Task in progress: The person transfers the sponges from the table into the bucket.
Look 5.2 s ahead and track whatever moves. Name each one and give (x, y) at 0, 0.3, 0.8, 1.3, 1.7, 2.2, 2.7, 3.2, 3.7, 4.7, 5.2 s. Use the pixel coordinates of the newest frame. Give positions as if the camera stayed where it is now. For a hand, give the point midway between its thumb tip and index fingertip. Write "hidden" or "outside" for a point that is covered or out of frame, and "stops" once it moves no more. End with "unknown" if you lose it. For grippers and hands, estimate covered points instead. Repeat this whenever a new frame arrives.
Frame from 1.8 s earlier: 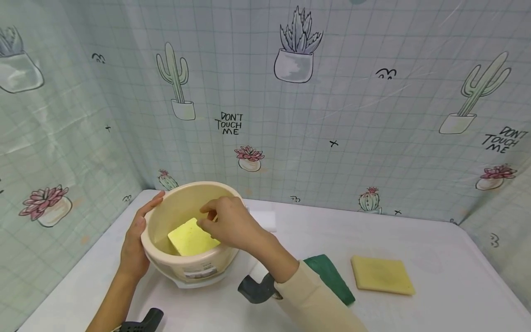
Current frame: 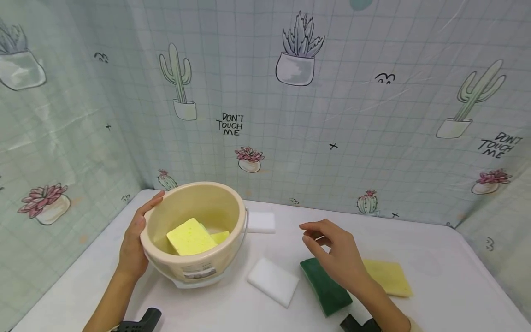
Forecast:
green scouring sponge: (325, 286) (325, 286) (325, 286) (325, 286) (325, 286) (325, 286) (328, 276) (327, 273) (322, 267) (287, 236) (268, 231)
right hand: (301, 234) (318, 242) (320, 259) (335, 277) (334, 286) (329, 295) (329, 299) (332, 296) (330, 288) (295, 261) (277, 251)

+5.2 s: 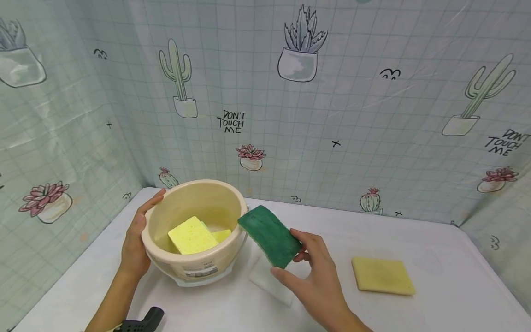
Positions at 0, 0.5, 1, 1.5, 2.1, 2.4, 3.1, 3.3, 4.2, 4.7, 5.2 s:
green scouring sponge: (270, 236) (239, 229) (209, 219) (195, 214) (187, 213) (186, 211) (183, 212) (183, 213) (202, 212) (215, 221) (217, 220)
right hand: (279, 251) (250, 243) (221, 232) (206, 224) (198, 222) (195, 219) (192, 220) (191, 221) (200, 218) (217, 210) (248, 220)

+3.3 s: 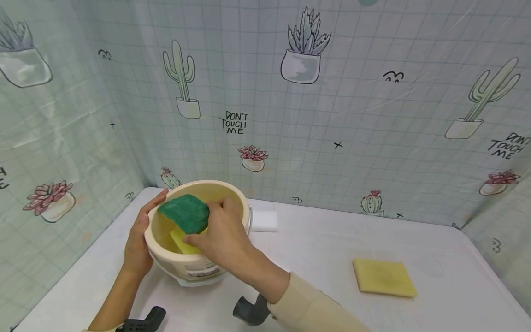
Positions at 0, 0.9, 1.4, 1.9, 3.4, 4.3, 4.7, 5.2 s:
green scouring sponge: (185, 213) (204, 212) (217, 221) stops
right hand: (193, 221) (203, 219) (220, 211) (250, 221) (376, 263) (406, 275) (403, 281) (401, 280)

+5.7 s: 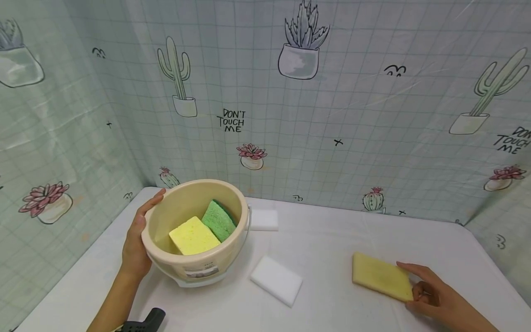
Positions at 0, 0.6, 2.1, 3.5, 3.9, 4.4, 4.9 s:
mustard yellow sponge: (382, 277) (378, 274) (321, 233) (294, 216) (283, 210) (264, 205) (249, 200)
right hand: (402, 284) (399, 283) (341, 243) (316, 227) (305, 222) (287, 217) (274, 215)

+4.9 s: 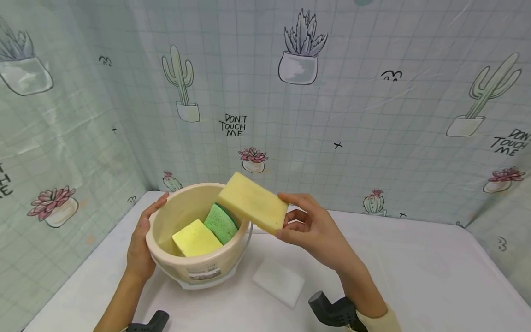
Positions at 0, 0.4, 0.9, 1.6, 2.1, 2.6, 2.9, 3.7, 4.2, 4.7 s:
mustard yellow sponge: (252, 202) (240, 205) (222, 214) (203, 217) (194, 217) (193, 219) (192, 220) (201, 228) stops
right hand: (276, 216) (263, 218) (243, 224) (223, 223) (213, 221) (209, 222) (206, 222) (210, 219) (245, 217) (266, 243)

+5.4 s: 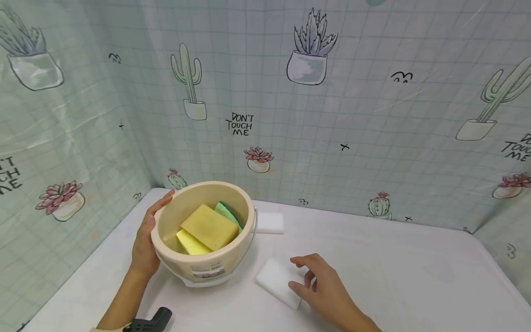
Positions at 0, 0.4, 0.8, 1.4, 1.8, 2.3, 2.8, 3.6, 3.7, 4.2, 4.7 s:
white foam sponge: (279, 281) (279, 281) (281, 283) (281, 283) (281, 283) (281, 282) (281, 282) (285, 274) (286, 271) (285, 234) (254, 218)
right hand: (288, 274) (288, 286) (290, 292) (293, 293) (294, 293) (292, 293) (292, 293) (296, 284) (296, 280) (296, 247) (266, 230)

